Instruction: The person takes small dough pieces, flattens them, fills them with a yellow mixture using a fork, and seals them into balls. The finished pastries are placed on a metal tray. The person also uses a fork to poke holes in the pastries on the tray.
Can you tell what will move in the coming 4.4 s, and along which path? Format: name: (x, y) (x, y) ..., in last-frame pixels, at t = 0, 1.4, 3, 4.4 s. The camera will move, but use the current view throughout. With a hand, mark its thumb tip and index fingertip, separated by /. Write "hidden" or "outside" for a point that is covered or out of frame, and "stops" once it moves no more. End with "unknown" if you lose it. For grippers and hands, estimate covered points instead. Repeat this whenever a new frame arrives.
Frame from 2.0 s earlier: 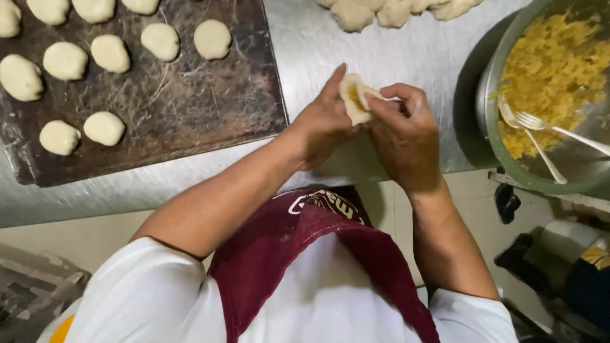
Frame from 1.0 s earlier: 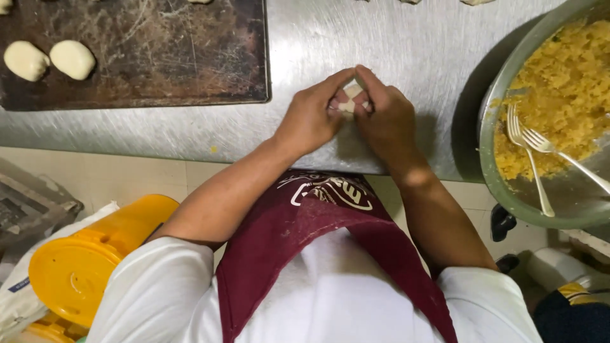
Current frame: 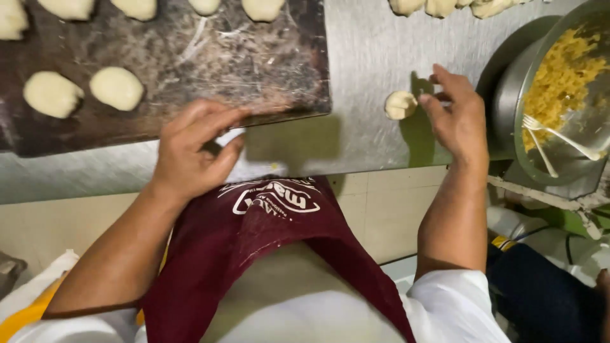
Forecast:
left hand: (240, 134)/(243, 110) (299, 100)/(303, 67) (364, 92)/(366, 72) outside
right hand: (424, 96)/(434, 65) outside (434, 106)/(429, 90) outside

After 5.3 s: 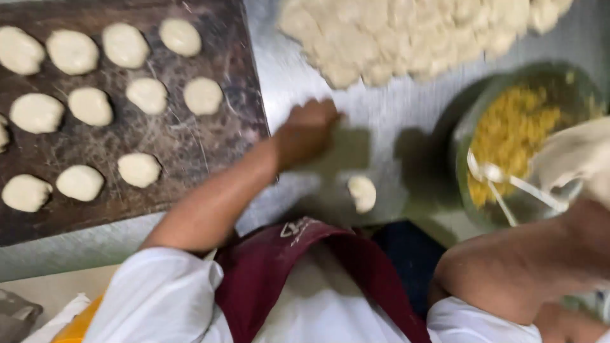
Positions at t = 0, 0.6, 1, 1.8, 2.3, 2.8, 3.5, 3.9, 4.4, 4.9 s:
round dough piece: (361, 193) (374, 197) (340, 173) (335, 174) (344, 176) (336, 175) (336, 174) (334, 173) (316, 181) (340, 183)
oval dough piece: (336, 30) (323, 114) stops
small dough piece: (419, 75) (417, 150) (391, 180) (393, 179) (404, 176) stops
metal fork: (494, 190) (494, 190) (494, 190) (494, 190) (494, 190) (494, 190) (494, 190) (496, 181) (486, 155) (513, 175)
left hand: (335, 123)/(333, 117) (368, 193)/(377, 198) (336, 181)/(342, 178) (341, 213)/(351, 198) (336, 203)/(345, 184) (338, 212)/(350, 193) (336, 181)/(323, 162) (348, 187)/(331, 172) (340, 181)/(334, 182) (357, 184)/(351, 182)
right hand: (586, 154)/(578, 148) (425, 148)/(434, 144) (395, 178)/(399, 166) (423, 184)/(411, 176) (342, 187)/(347, 185) (360, 169)/(353, 167) (533, 176)/(528, 163) (502, 192)/(505, 189) (493, 168)/(488, 161) (525, 189)/(521, 177)

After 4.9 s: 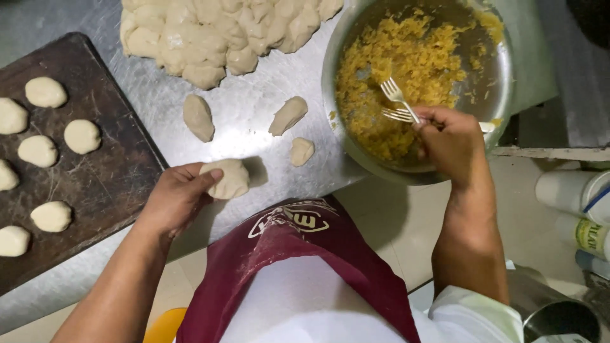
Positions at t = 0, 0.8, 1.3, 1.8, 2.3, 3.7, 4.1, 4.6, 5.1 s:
round dough piece: (225, 178) (402, 90) (382, 91) (271, 146) (230, 174) (240, 181) (128, 200) (94, 196) (94, 196)
oval dough piece: (198, 117) (198, 117) (198, 117) (198, 117) (198, 117) (198, 117) (198, 117) (194, 116) (225, 160)
metal fork: (412, 113) (456, 124) (439, 125) (422, 120) stops
left hand: (221, 175)/(224, 175) (398, 57)/(395, 80) (377, 81)/(376, 83) (273, 147)/(271, 127) (234, 178)/(226, 161) (49, 257)/(8, 253) outside (36, 258)/(28, 252) (204, 214)/(203, 198)
right hand: (414, 123)/(407, 112) (472, 142)/(475, 125) (462, 135)/(460, 130) (283, 147)/(280, 135) (248, 170)/(241, 166) (225, 161)/(212, 148) (113, 208)/(100, 199) (199, 119)/(194, 101) (231, 179)/(225, 177)

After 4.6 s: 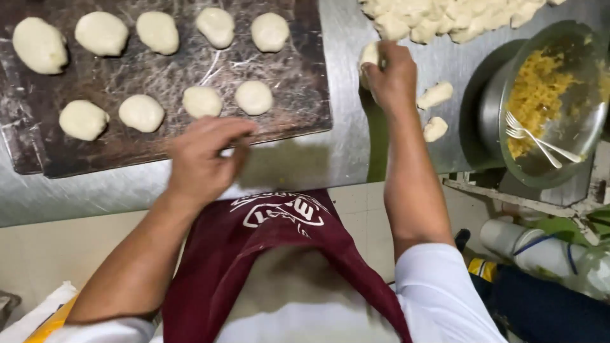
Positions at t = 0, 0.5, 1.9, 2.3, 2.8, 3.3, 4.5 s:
oval dough piece: (370, 62) (407, 113) (393, 127) (403, 122) (401, 135) (377, 133) (400, 135)
metal fork: (535, 140) (535, 140) (535, 140) (536, 134) (531, 135) (530, 128) (510, 120)
left hand: (247, 139)/(256, 130) (376, 155)/(390, 139) (378, 151)/(392, 135) (398, 128)/(389, 123) (399, 126)/(396, 117) (369, 141)/(372, 117) (401, 139)/(396, 128)
right hand: (372, 67)/(382, 49) (405, 132)/(398, 128) (487, 85)/(462, 76) (557, 147)/(547, 147) (535, 139)/(534, 134) (539, 135)/(531, 142) (519, 130)/(511, 123)

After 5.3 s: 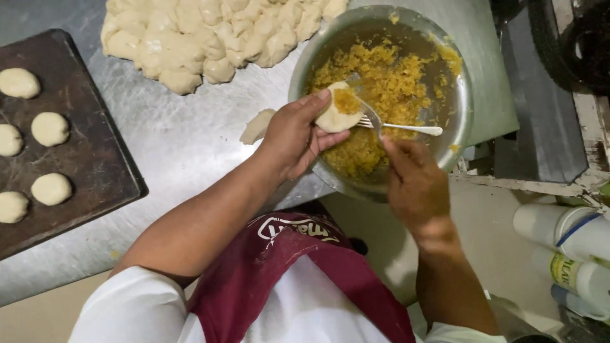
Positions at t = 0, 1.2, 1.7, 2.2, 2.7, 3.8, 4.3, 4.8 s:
oval dough piece: (338, 107) (199, 157) (223, 170) (211, 173) hidden (85, 176) stops
metal fork: (380, 136) (345, 136) stops
left hand: (326, 96)/(335, 98) (187, 188)/(181, 134) (210, 175)/(211, 173) (204, 177)/(198, 155) (96, 195)/(52, 150) (59, 219)/(42, 182) (14, 164)/outside outside
right hand: (392, 160)/(383, 141) (195, 168)/(183, 146) (224, 175)/(217, 168) (216, 169)/(192, 146) (148, 158)/(142, 149) (64, 219)/(67, 182) (29, 170)/(32, 132) outside

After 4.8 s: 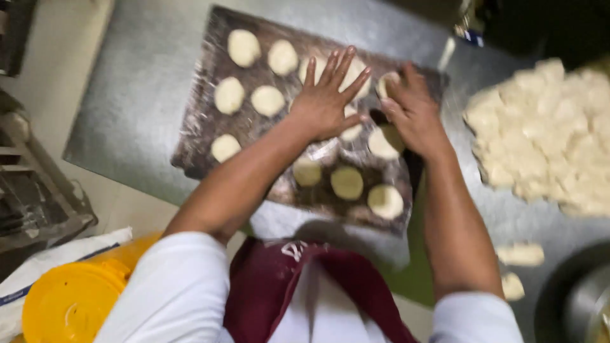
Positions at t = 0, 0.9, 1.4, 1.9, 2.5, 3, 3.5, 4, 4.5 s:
left hand: (369, 117)/(365, 67) (264, 141)/(268, 102) (230, 126)/(235, 81) unknown
right hand: (381, 107)/(390, 78) (279, 136)/(296, 109) (229, 181)/(245, 150) (265, 177)/(283, 153) (340, 210)/(342, 198) outside outside outside outside

